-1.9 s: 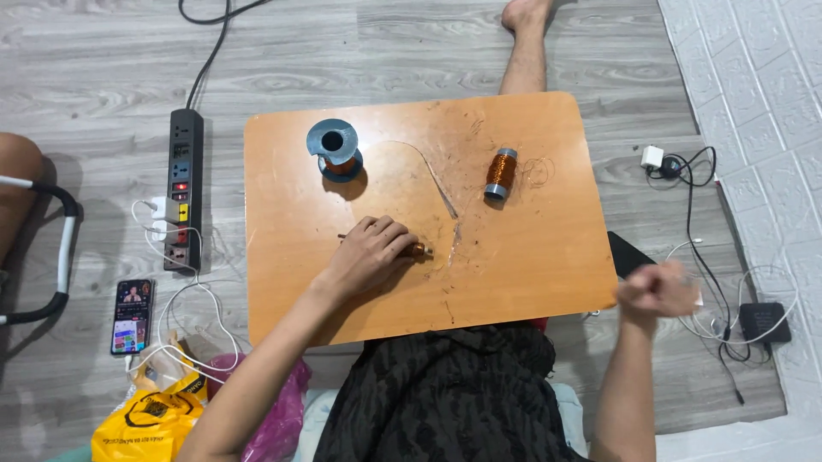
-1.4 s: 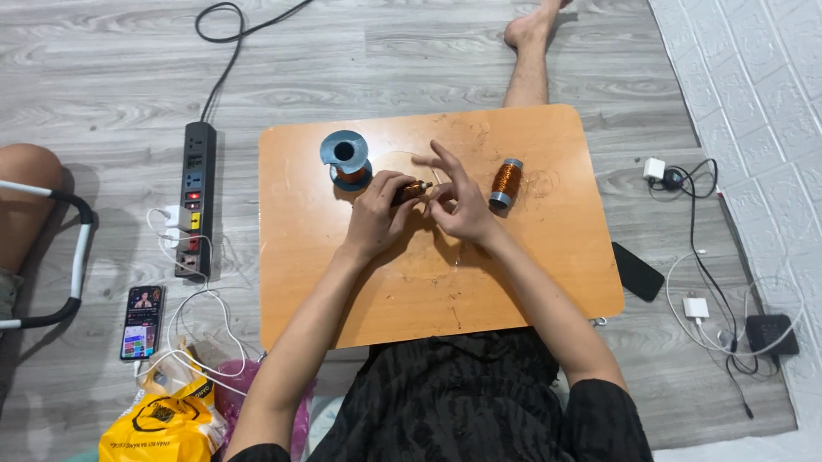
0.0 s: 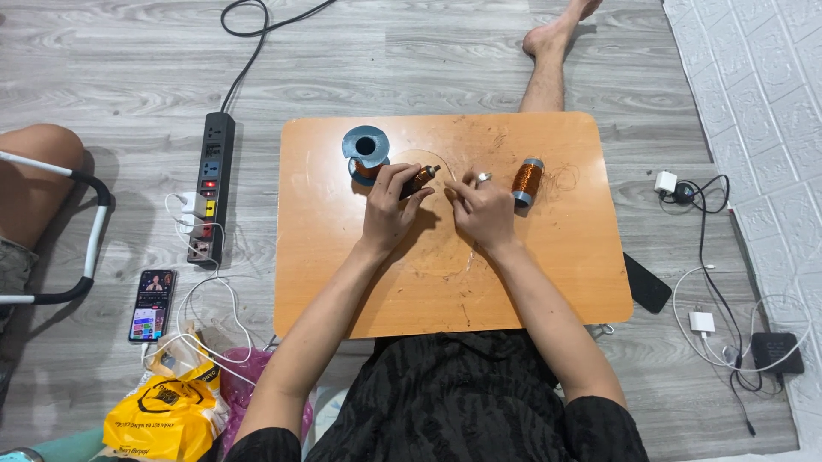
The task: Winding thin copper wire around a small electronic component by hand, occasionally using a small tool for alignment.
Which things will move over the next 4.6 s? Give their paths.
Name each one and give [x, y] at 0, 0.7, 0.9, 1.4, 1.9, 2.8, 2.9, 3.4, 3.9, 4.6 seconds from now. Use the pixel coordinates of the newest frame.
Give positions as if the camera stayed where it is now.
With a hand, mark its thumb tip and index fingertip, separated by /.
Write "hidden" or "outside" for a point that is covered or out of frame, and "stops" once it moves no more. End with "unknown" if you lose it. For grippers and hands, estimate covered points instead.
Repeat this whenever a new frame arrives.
copper-wound motor armature: [415, 182] [424, 189] [421, 189] [413, 185] [422, 184] [415, 184] [415, 183] [420, 195] [424, 209] [428, 213]
left hand: [435, 188]/[421, 166] [436, 197]/[428, 173] [438, 199]/[427, 172] [429, 192]/[417, 173] [434, 191]/[426, 168] [430, 197]/[421, 171] [427, 197]/[422, 170] [427, 201]/[430, 182] [434, 213]/[433, 199] [434, 220]/[437, 204]
right hand: [450, 187]/[446, 184] [432, 196]/[442, 169] [436, 196]/[436, 197] [435, 205]/[432, 207] [441, 197]/[435, 198] [451, 205]/[431, 202] [453, 205]/[433, 204] [449, 200]/[441, 207] [444, 196]/[435, 191] [441, 191]/[439, 190]

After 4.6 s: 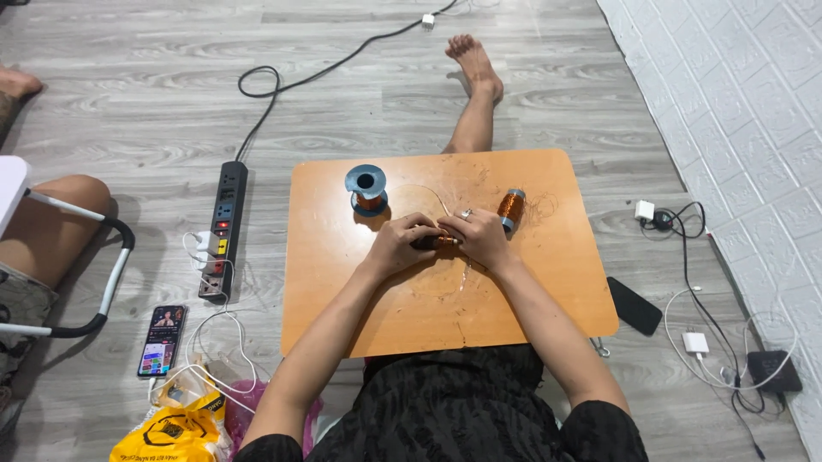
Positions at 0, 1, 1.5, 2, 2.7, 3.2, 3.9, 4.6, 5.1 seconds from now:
copper-wound motor armature: [430, 243] [430, 241] [425, 241] [431, 241] [432, 231] [430, 230] [422, 220] [425, 225] [430, 236]
left hand: [436, 250]/[438, 234] [436, 251]/[438, 233] [437, 253]/[438, 228] [434, 253]/[436, 233] [453, 249]/[429, 224] [441, 239]/[427, 225] [435, 227]/[428, 213] [438, 232]/[434, 216] [437, 247]/[436, 227]

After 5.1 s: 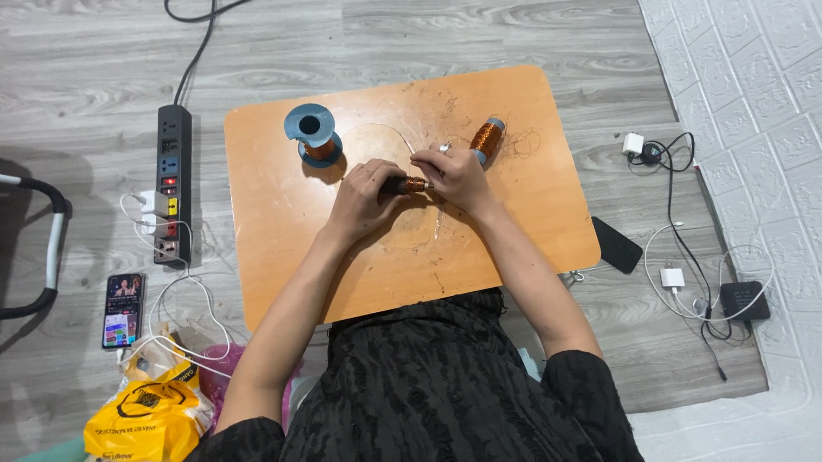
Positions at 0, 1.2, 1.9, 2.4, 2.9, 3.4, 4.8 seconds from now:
copper-wound motor armature: [399, 185] [389, 164] [397, 177] [401, 182] [390, 166] [385, 164] [405, 180]
slim spool of copper wire: [485, 140] [485, 140] [485, 140] [486, 153] [489, 161] stops
left hand: [408, 197]/[406, 175] [399, 171]/[395, 158] [407, 186]/[406, 174] [408, 190]/[408, 181] [401, 173]/[397, 160] [397, 167]/[391, 153] [399, 176]/[406, 169]
right hand: [417, 159]/[410, 159] [410, 174]/[403, 172] [415, 172]/[408, 169] [412, 163]/[411, 161] [409, 174]/[404, 173] [415, 176]/[402, 176] [418, 155]/[416, 155]

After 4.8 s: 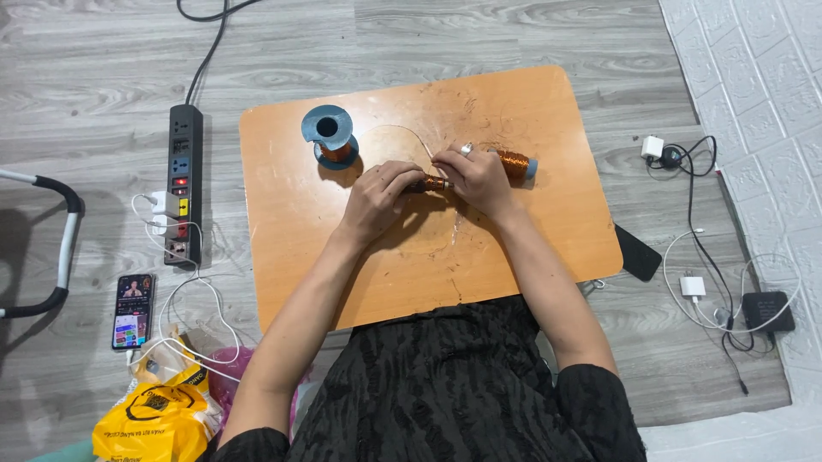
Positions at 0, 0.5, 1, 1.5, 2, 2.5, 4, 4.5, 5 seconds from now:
copper-wound motor armature: [421, 184] [412, 174] [413, 163] [409, 160] [414, 163] [426, 181] [413, 152] [407, 158] [420, 165]
left hand: [415, 179]/[423, 173] [408, 169]/[418, 163] [417, 170]/[417, 152] [411, 169]/[411, 148] [414, 171]/[415, 150] [424, 189]/[431, 169] [420, 166]/[414, 138] [422, 165]/[417, 141] [424, 173]/[426, 149]

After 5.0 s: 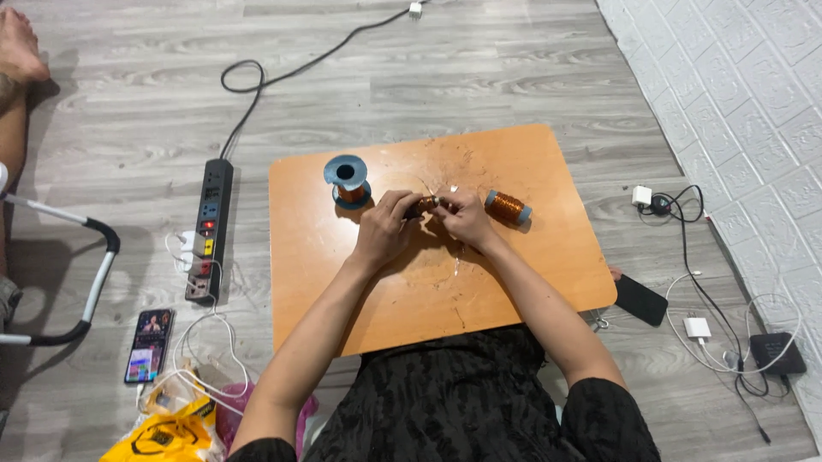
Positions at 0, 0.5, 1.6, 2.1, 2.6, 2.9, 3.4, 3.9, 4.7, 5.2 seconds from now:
left hand: [419, 215]/[421, 194] [413, 206]/[407, 185] [428, 219]/[429, 198] [411, 209]/[422, 205] [404, 204]/[411, 199] [412, 203]/[415, 200] [410, 201]/[410, 200] [413, 205]/[410, 186] [420, 211]/[418, 191] [422, 216]/[431, 207]
right hand: [431, 207]/[432, 213] [428, 211]/[419, 210] [432, 190]/[427, 190] [433, 196]/[431, 195] [427, 208]/[424, 206] [429, 206]/[426, 202] [424, 209]/[420, 205] [428, 208]/[419, 204] [430, 201]/[427, 206] [432, 190]/[433, 193]

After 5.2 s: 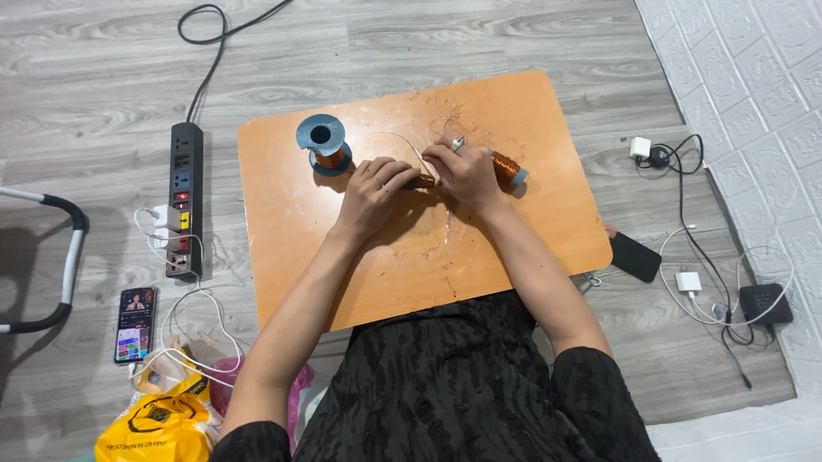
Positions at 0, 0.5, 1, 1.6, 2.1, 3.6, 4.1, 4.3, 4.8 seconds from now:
copper-wound motor armature: [415, 181] [400, 168] [394, 162] [392, 164] [397, 169] [399, 176] [396, 178] stops
left hand: [413, 181]/[422, 170] [394, 173]/[403, 154] [401, 165]/[401, 142] [399, 166]/[400, 142] [397, 164]/[402, 150] [402, 166]/[410, 164] [395, 163]/[406, 160] [384, 162]/[409, 158] [392, 162]/[405, 150]
right hand: [424, 151]/[425, 154] [416, 165]/[417, 167] [412, 168]/[409, 167] [415, 166]/[412, 169] [414, 166]/[412, 171] [413, 170]/[411, 173] [411, 170]/[411, 173] [411, 170]/[410, 173] [424, 174]/[416, 171]

